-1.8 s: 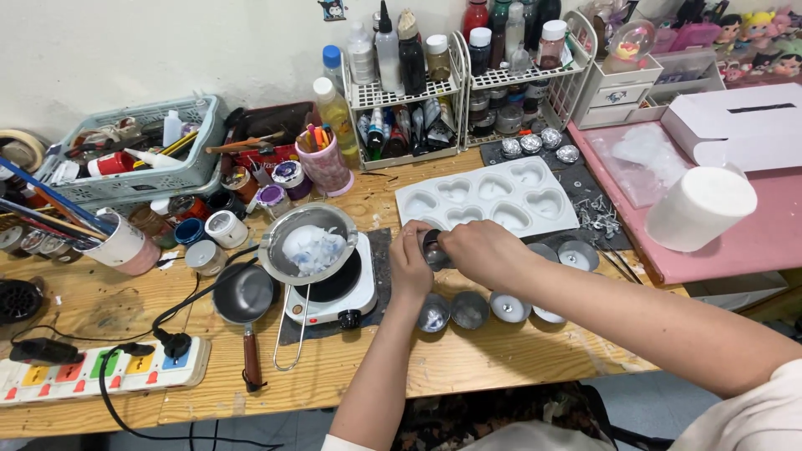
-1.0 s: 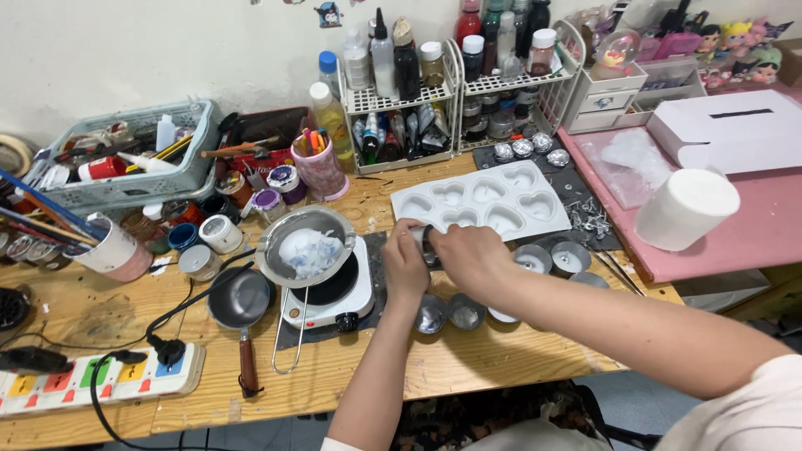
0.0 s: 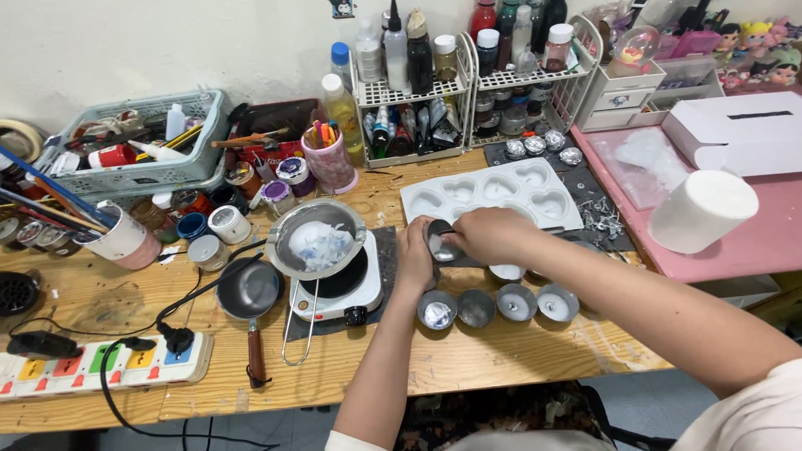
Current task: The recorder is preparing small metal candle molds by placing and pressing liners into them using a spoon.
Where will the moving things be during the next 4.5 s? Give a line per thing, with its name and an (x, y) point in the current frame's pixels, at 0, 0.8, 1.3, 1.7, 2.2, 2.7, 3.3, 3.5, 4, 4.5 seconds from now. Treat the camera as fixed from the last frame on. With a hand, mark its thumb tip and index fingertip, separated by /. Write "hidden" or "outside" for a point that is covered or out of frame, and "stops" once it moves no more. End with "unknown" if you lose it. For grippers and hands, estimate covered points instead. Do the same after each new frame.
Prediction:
small metal candle mold cup: (442, 242) (444, 235) (445, 232) (440, 233) (436, 233) (425, 237) (431, 236) (435, 239) (430, 231) (443, 243)
metal spoon: (441, 229) (349, 198) (440, 188) (457, 217) (441, 227) (433, 232) (440, 232) (443, 233) (427, 211) (354, 204)
left hand: (419, 221)/(443, 231) (420, 220)/(433, 213) (419, 214)/(443, 221) (418, 212)/(444, 219) (414, 218)/(444, 212) (405, 223)/(433, 222) (408, 219)/(436, 225) (414, 221)/(439, 224) (401, 223)/(426, 217) (414, 216)/(436, 217)
right hand: (445, 241)/(467, 240) (331, 220)/(383, 204) (419, 197)/(459, 197) (461, 225)/(475, 206) (475, 232)/(473, 227) (457, 243)/(458, 242) (461, 245)/(455, 241) (451, 243)/(460, 245) (418, 210)/(447, 233) (343, 221)/(378, 203)

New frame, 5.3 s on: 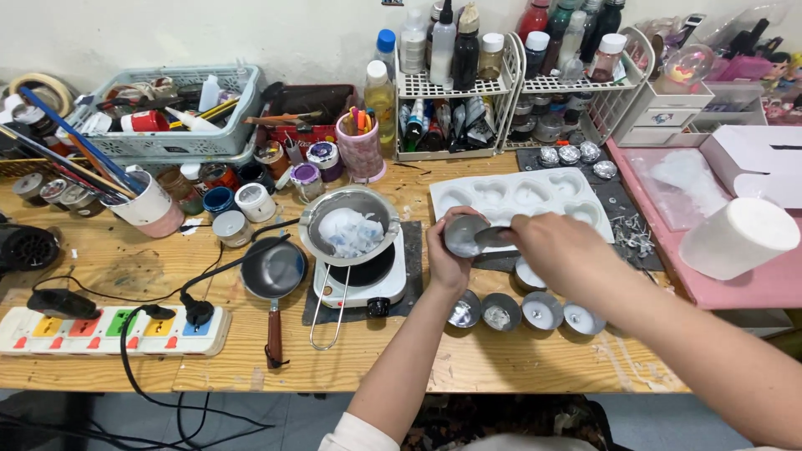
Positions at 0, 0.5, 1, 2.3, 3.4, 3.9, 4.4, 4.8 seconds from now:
small metal candle mold cup: (465, 236) (456, 228) (458, 231) (457, 238) (483, 247) (477, 246) (475, 242) (479, 248)
metal spoon: (495, 236) (466, 223) (470, 224) (463, 231) (485, 237) (482, 236) (438, 211) (398, 201)
left hand: (441, 218)/(470, 214) (431, 222)/(456, 208) (433, 226)/(458, 209) (439, 224)/(462, 239) (461, 224)/(488, 235) (458, 224)/(485, 230) (443, 218)/(468, 237) (448, 214)/(481, 232)
right hand: (512, 241)/(524, 239) (499, 243)/(500, 239) (503, 245)/(503, 240) (482, 251)/(483, 248) (490, 246)/(500, 252) (481, 244)/(495, 256) (428, 214)/(458, 229) (378, 227)/(433, 210)

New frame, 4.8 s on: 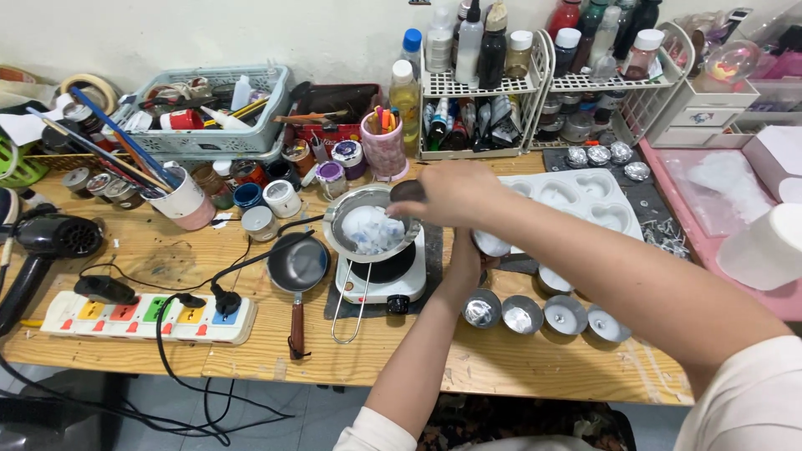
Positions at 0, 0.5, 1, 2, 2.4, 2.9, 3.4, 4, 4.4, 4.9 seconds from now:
small metal candle mold cup: (491, 242) (489, 240) (488, 239) (491, 243) (481, 239) (471, 233) (468, 230) (470, 235) (483, 236) (480, 234)
metal spoon: (410, 193) (527, 204) (536, 246) (512, 246) (494, 239) (483, 225) (479, 224) (482, 231) (495, 228) (442, 200)
left hand: (460, 207)/(493, 226) (462, 211)/(493, 219) (466, 215)/(501, 222) (471, 217)/(504, 232) (460, 219)/(495, 223) (451, 222)/(476, 211) (446, 214)/(474, 215) (451, 223)/(480, 220) (462, 219)/(489, 220) (447, 217)/(474, 228)
right hand: (390, 217)/(445, 202) (538, 212)/(540, 210) (551, 254)/(546, 245) (549, 267)/(544, 254) (526, 253)/(528, 245) (514, 245)/(518, 236) (496, 242)/(499, 240) (498, 242)/(497, 245) (492, 235)/(504, 252) (433, 203)/(462, 220)

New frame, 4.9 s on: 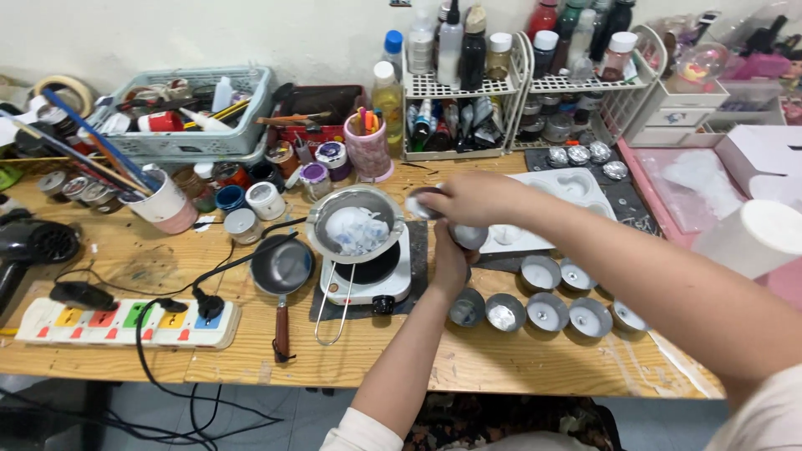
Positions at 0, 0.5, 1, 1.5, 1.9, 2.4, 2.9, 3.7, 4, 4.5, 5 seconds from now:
small metal candle mold cup: (469, 233) (466, 237) (474, 234) (457, 228) (467, 235) (472, 242) (480, 246) (467, 232) (462, 233) (468, 232) (499, 239)
metal spoon: (430, 198) (423, 178) (491, 236) (467, 221) (475, 229) (480, 237) (490, 245) (400, 187) (393, 181) (501, 214) (518, 240)
left hand: (436, 216)/(463, 227) (442, 211)/(473, 223) (445, 214)/(482, 218) (434, 222)/(458, 208) (447, 216)/(470, 225) (456, 219)/(481, 224) (466, 222)/(485, 235) (438, 211)/(465, 225) (438, 209)/(467, 227) (443, 209)/(479, 216) (475, 231)/(495, 206)
right hand: (421, 201)/(450, 218) (415, 183)/(447, 187) (530, 251)/(526, 240) (498, 235)/(502, 226) (497, 237)/(502, 235) (500, 245)/(502, 247) (505, 251)/(507, 253) (382, 202)/(428, 204) (383, 196)/(419, 183) (519, 220)/(524, 214) (538, 241)/(551, 240)

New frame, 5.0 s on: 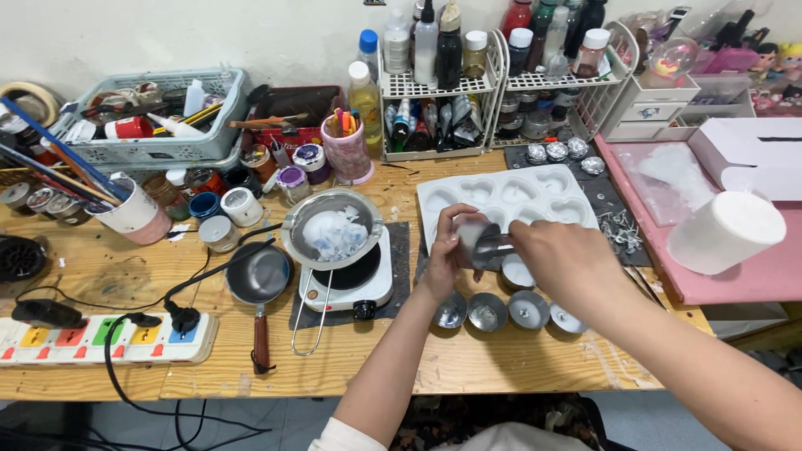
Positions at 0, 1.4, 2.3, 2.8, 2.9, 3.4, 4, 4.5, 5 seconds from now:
small metal candle mold cup: (477, 243) (445, 241) (450, 233) (437, 238) (438, 240) (442, 235) (444, 242) stops
metal spoon: (496, 243) (453, 230) (459, 217) (449, 228) (449, 230) (455, 221) (453, 231) stops
left hand: (453, 236)/(472, 210) (412, 225)/(439, 222) (425, 213)/(442, 215) (431, 235)/(432, 219) (428, 237)/(433, 220) (431, 241)/(439, 212) (421, 233)/(440, 222) (422, 222)/(443, 216) (428, 221)/(449, 219)
right hand: (516, 243)/(528, 242) (478, 238)/(478, 235) (487, 233)/(484, 233) (459, 236)/(472, 242) (453, 236)/(472, 244) (458, 229)/(473, 237) (457, 243)/(473, 250) stops

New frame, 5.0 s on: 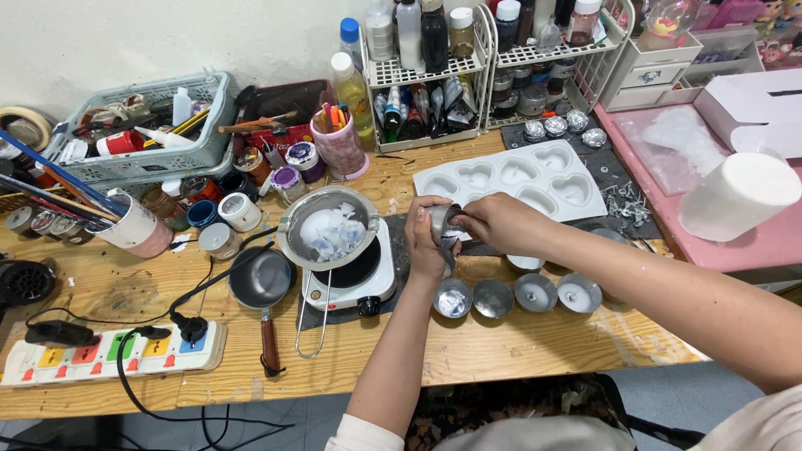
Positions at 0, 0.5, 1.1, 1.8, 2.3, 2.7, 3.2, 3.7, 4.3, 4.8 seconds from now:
small metal candle mold cup: (444, 224) (457, 224) (461, 225) (447, 220) (446, 213) (433, 215) (438, 217) (450, 230) (454, 227) (442, 223)
metal spoon: (454, 214) (467, 214) (472, 219) (479, 203) (452, 205) (434, 207) (440, 210) (454, 221) (457, 216) (447, 215)
left hand: (421, 209)/(443, 205) (435, 206)/(460, 204) (435, 205)/(461, 205) (423, 199)/(466, 211) (427, 214)/(446, 193) (406, 209)/(432, 201) (417, 205)/(443, 221) (441, 210)/(455, 243) (443, 206)/(465, 237) (419, 214)/(445, 208)
right hand: (456, 223)/(469, 229) (468, 224)/(477, 232) (479, 226)/(492, 231) (527, 223)/(518, 207) (484, 212)/(485, 207) (462, 217)/(465, 213) (471, 217)/(470, 213) (483, 222)/(477, 205) (495, 218)/(484, 198) (480, 220)/(482, 208)

